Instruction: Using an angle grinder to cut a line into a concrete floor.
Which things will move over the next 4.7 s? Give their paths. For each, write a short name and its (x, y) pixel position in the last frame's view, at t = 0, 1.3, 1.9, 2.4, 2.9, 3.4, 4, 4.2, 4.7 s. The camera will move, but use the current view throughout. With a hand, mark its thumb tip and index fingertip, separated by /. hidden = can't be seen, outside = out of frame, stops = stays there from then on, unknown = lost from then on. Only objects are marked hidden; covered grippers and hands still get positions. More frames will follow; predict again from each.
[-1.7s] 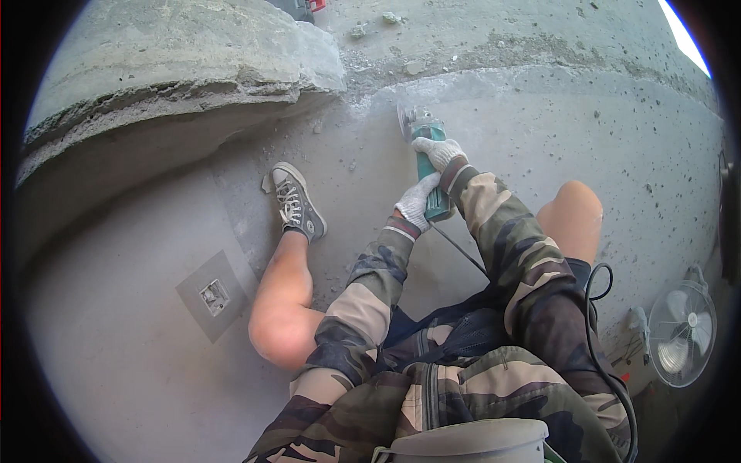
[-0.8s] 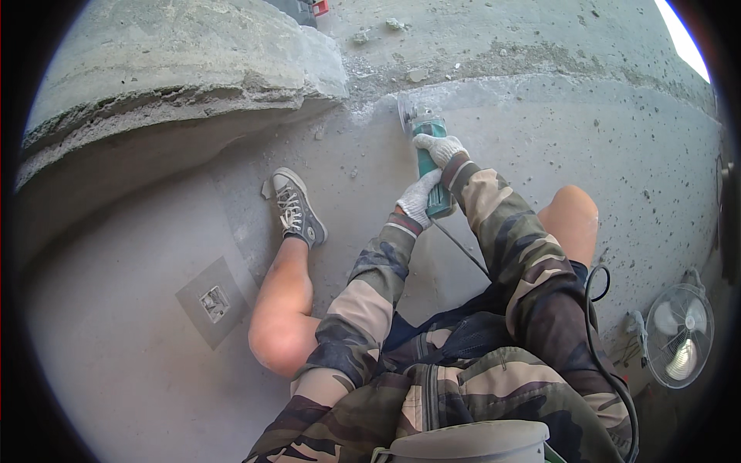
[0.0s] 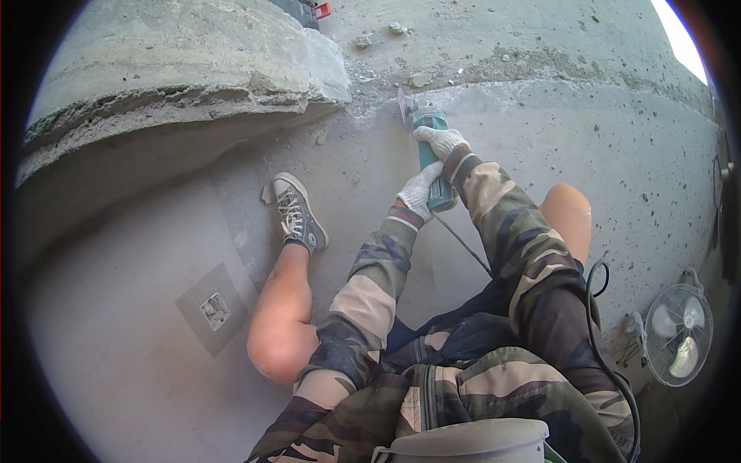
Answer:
teal angle grinder with black cord: (432, 153) (432, 145) (440, 157) (461, 200) (503, 273) (541, 368) (506, 344) (508, 341) (510, 348)
left hand: (440, 164)/(448, 164) (439, 155)/(448, 155) (446, 171)/(453, 173) (479, 221)/(478, 222) (522, 304)/(517, 300) (552, 394)/(550, 382) (516, 352)/(518, 352) (517, 349)/(518, 349) (518, 355)/(520, 356)
right hand: (417, 131)/(425, 139) (418, 125)/(424, 131) (425, 134)/(428, 142) (447, 170)/(442, 173) (494, 243)/(490, 241) (539, 354)/(532, 352) (499, 330)/(497, 333) (499, 328)/(496, 330) (500, 337)/(497, 340)

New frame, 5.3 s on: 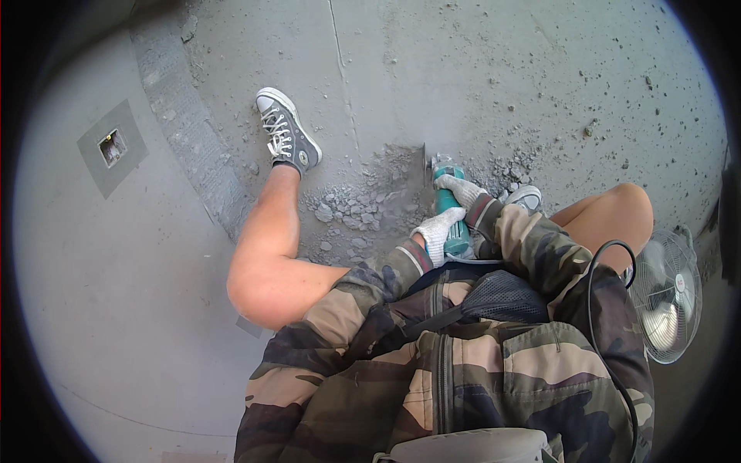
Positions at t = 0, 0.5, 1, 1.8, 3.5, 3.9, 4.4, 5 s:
teal angle grinder with black cord: (449, 201) (450, 196) (451, 191) (451, 181) (447, 158) (445, 149) (445, 136) (444, 127)
left hand: (461, 210)/(464, 217) (461, 206)/(464, 214) (460, 200)/(464, 209) (460, 194)/(464, 201) (456, 172)/(462, 180) (454, 165)/(460, 171) (451, 153)/(458, 160) (450, 145)/(457, 151)
right hand: (438, 181)/(436, 189) (439, 176)/(437, 181) (438, 168)/(438, 175) (438, 159)/(438, 166) (437, 135)/(438, 144) (436, 127)/(438, 136) (434, 114)/(438, 123) (432, 105)/(438, 114)

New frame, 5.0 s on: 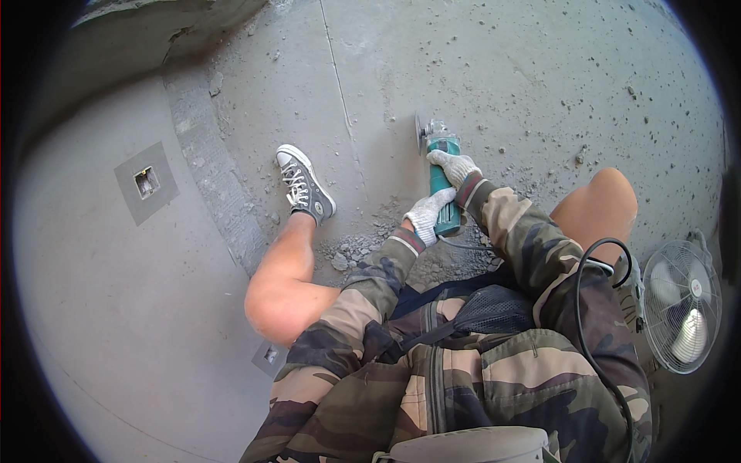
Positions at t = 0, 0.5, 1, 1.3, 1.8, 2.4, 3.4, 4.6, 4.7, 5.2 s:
teal angle grinder with black cord: (442, 175) (442, 170) (440, 155) (440, 148) (438, 139) (438, 129) (435, 106) (433, 90) stops
left hand: (448, 190)/(456, 196) (448, 184)/(456, 190) (447, 170)/(455, 175) (447, 164)/(456, 169) (444, 153)/(452, 160) (445, 146)/(453, 148) (443, 123)/(452, 125) (441, 108)/(449, 109) (441, 107)/(450, 109) (443, 102)/(452, 105)
right hand: (431, 156)/(438, 164) (430, 149)/(437, 157) (427, 133)/(435, 142) (427, 130)/(435, 138) (425, 119)/(433, 128) (425, 109)/(434, 119) (420, 86)/(429, 95) (418, 72)/(432, 82) stops

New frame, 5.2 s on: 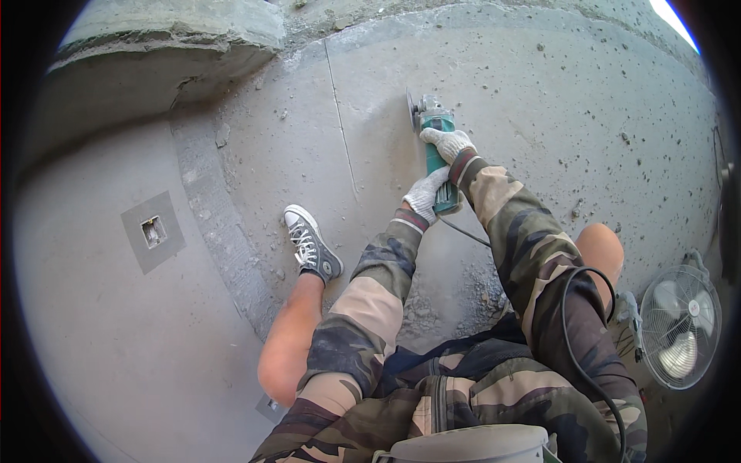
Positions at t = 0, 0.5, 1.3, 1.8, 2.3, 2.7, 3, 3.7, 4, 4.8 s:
teal angle grinder with black cord: (438, 153) (448, 166) (428, 141) (438, 155) (440, 151) (437, 146) (436, 141) (434, 134) (433, 129) (432, 119)
left hand: (447, 170)/(454, 171) (456, 193)/(466, 198) (437, 152)/(444, 162) (445, 167)/(453, 173) (447, 163)/(456, 171) (444, 157)/(453, 165) (442, 153)/(452, 162) (441, 145)/(451, 153) (441, 140)/(451, 147) (440, 131)/(450, 138)
right hand: (424, 135)/(435, 143) (434, 142)/(442, 151) (412, 116)/(417, 128) (424, 135)/(430, 148) (425, 128)/(431, 142) (422, 125)/(432, 138) (421, 123)/(430, 135) (420, 117)/(431, 128) (419, 110)/(429, 123) (417, 98)/(427, 111)

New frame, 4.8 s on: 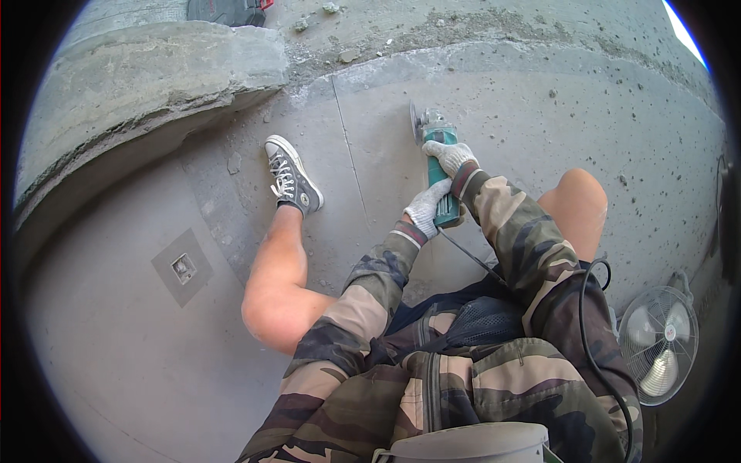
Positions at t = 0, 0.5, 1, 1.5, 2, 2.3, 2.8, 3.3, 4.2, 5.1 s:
teal angle grinder with black cord: (440, 167) (439, 157) (437, 148) (436, 138) (436, 127) (437, 123) (435, 121) (435, 117) (434, 111) (430, 109)
left hand: (446, 182)/(455, 185) (447, 173)/(456, 175) (445, 164)/(455, 165) (445, 152)/(454, 154) (444, 139)/(454, 142) (445, 136)/(454, 140) (443, 134)/(452, 138) (445, 129)/(454, 133) (442, 123)/(451, 125) (438, 117)/(448, 121)
right hand: (426, 147)/(435, 154) (425, 137)/(434, 145) (423, 127)/(432, 136) (421, 118)/(431, 126) (422, 106)/(432, 114) (422, 103)/(432, 112) (420, 100)/(428, 110) (420, 97)/(429, 105) (418, 91)/(429, 100) (414, 87)/(427, 95)

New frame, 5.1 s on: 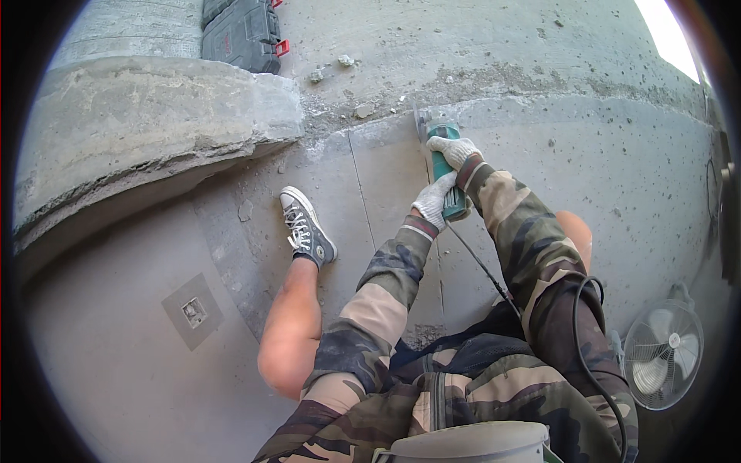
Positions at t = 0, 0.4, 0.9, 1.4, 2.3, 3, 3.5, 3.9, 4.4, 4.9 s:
teal angle grinder with black cord: (445, 163) (479, 152) (644, 374) hidden hidden hidden outside outside outside outside
white power strip: hidden hidden (506, 421) (506, 421) (506, 421) hidden hidden (482, 445) outside outside
left hand: (453, 172)/(461, 175) (480, 180)/(488, 182) (611, 440)/(596, 401) unknown
right hand: (430, 143)/(439, 148) (473, 110)/(461, 131) (695, 356)/(640, 299) unknown

